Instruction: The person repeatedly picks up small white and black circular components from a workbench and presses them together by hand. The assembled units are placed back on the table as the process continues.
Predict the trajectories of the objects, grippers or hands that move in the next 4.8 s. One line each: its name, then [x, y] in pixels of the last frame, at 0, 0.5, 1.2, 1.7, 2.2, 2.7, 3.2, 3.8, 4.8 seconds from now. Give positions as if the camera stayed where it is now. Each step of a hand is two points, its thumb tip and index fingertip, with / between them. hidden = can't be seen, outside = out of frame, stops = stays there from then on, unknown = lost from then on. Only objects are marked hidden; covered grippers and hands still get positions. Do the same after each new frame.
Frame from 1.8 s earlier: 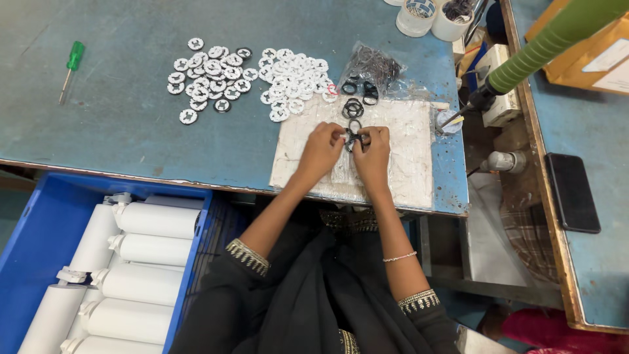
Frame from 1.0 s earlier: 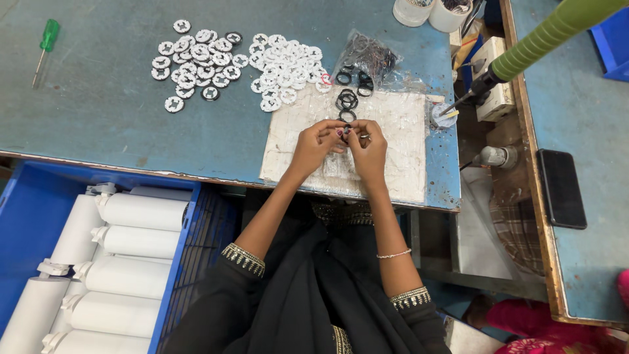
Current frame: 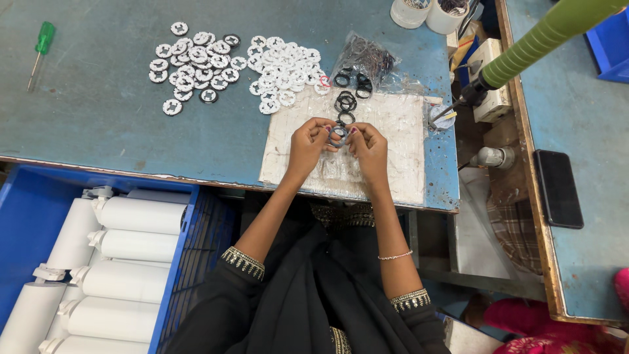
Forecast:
black plastic ring: [338, 138] [334, 129] [329, 145] [331, 136] [338, 136] [344, 137] [349, 137] [348, 133] [349, 132]
white slotted plastic disc: [287, 98] [287, 98] [287, 98] [287, 98] [286, 107] [301, 100] [365, 129] stops
left hand: [328, 127]/[334, 124] [321, 124]/[327, 119] [326, 130]/[332, 124] [330, 137]/[329, 114] [335, 141]/[333, 135] [332, 145]/[333, 141] [350, 132]/[356, 124] [349, 135]/[351, 117] [348, 144]/[355, 118]
right hand: [353, 130]/[346, 129] [347, 132]/[344, 131] [336, 144]/[330, 140] [342, 139]/[339, 138] [282, 101]/[295, 96] [299, 98]/[302, 89] [366, 127]/[369, 120] [371, 124]/[375, 121] [365, 124]/[366, 117]

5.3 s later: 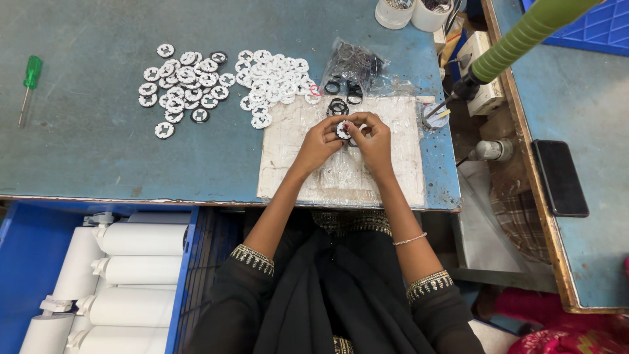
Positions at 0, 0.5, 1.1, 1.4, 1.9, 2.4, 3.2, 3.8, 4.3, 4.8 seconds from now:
left hand: [341, 143]/[348, 117] [342, 142]/[347, 117] [343, 141]/[348, 114] [344, 133]/[344, 110] [334, 133]/[336, 105] [339, 130]/[339, 109] [333, 121]/[338, 109] stops

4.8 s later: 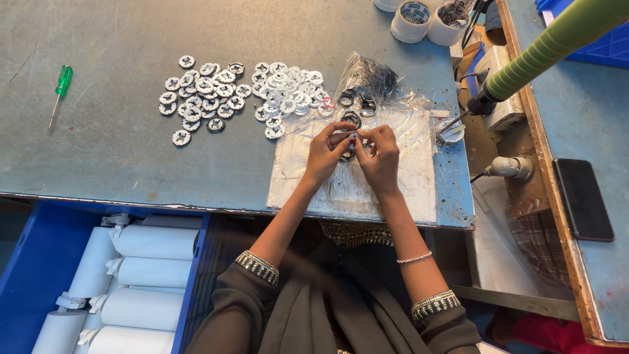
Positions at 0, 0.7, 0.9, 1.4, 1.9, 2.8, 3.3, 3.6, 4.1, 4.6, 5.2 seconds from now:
black plastic ring: [353, 139] [354, 136] [354, 136] [355, 137] [355, 140] [352, 136] [361, 130] [357, 132] [336, 130] [187, 111] hidden
white slotted plastic disc: [353, 138] [354, 135] [354, 135] [355, 136] [355, 139] [352, 136] [361, 130] [357, 132] [336, 130] [187, 111] hidden
left hand: [351, 139]/[352, 126] [350, 137]/[349, 127] [350, 136]/[349, 128] [349, 138]/[344, 127] [350, 140]/[352, 135] [346, 136]/[344, 132] [350, 137]/[350, 128] [349, 137]/[348, 129] [333, 131]/[331, 132] [194, 87]/[187, 88] [327, 143]/[328, 137]
right hand: [356, 139]/[359, 133] [356, 137]/[359, 133] [355, 136]/[359, 135] [357, 139]/[359, 132] [359, 140]/[362, 135] [357, 141]/[358, 135] [363, 136]/[365, 133] [361, 139]/[361, 132] [365, 133]/[362, 132] [373, 134]/[372, 136] [360, 141]/[357, 135]

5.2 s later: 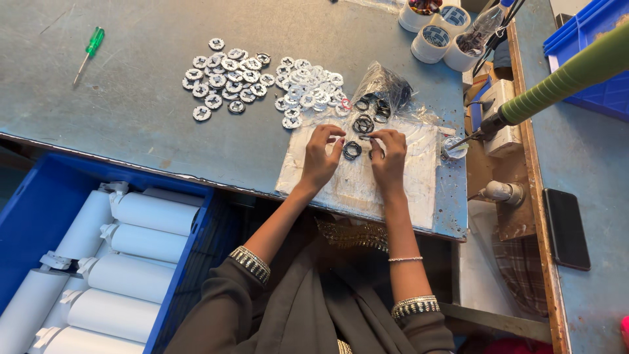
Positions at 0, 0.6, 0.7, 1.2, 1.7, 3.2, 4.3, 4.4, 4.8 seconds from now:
black plastic ring: [366, 137] hidden hidden hidden [323, 142] [343, 151] [348, 152] [347, 151] [343, 154]
white slotted plastic disc: hidden hidden hidden hidden [349, 125] [360, 144] stops
left hand: [341, 140]/[343, 134] [330, 127]/[336, 122] [339, 135]/[345, 125] [342, 140]/[346, 141] [317, 119]/[333, 121] [326, 128]/[355, 135] [347, 158]/[348, 135] [344, 155]/[348, 135] [342, 164]/[351, 138]
right hand: [371, 143]/[370, 137] [282, 115]/[277, 97] [273, 124]/[265, 102] [298, 127]/[292, 110] [356, 129]/[352, 122] [352, 149]/[363, 138] [362, 147]/[362, 144] [361, 147]/[361, 144] [364, 147]/[366, 139]

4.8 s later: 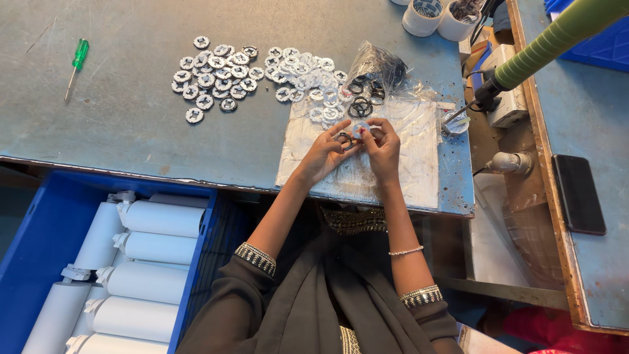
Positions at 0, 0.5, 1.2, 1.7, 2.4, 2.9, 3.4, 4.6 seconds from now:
black plastic ring: [343, 140] [345, 140] [348, 142] [347, 142] [347, 143] [348, 142] [350, 141] [355, 136]
white slotted plastic disc: [359, 129] [356, 135] [348, 141] [347, 141] [347, 142] [348, 141] [350, 140] [355, 134]
left hand: [342, 150]/[350, 122] [344, 155]/[359, 125] [344, 153]/[360, 125] [347, 154]/[362, 124] [347, 152]/[364, 128] [350, 146]/[358, 123] [351, 147]/[355, 117] [351, 135]/[350, 131]
right hand: [364, 130]/[365, 122] [362, 130]/[361, 125] [353, 137]/[354, 132] [351, 137]/[352, 131] [349, 137]/[351, 134] [351, 137]/[353, 134] [356, 136]/[354, 131] [361, 132]/[360, 126]

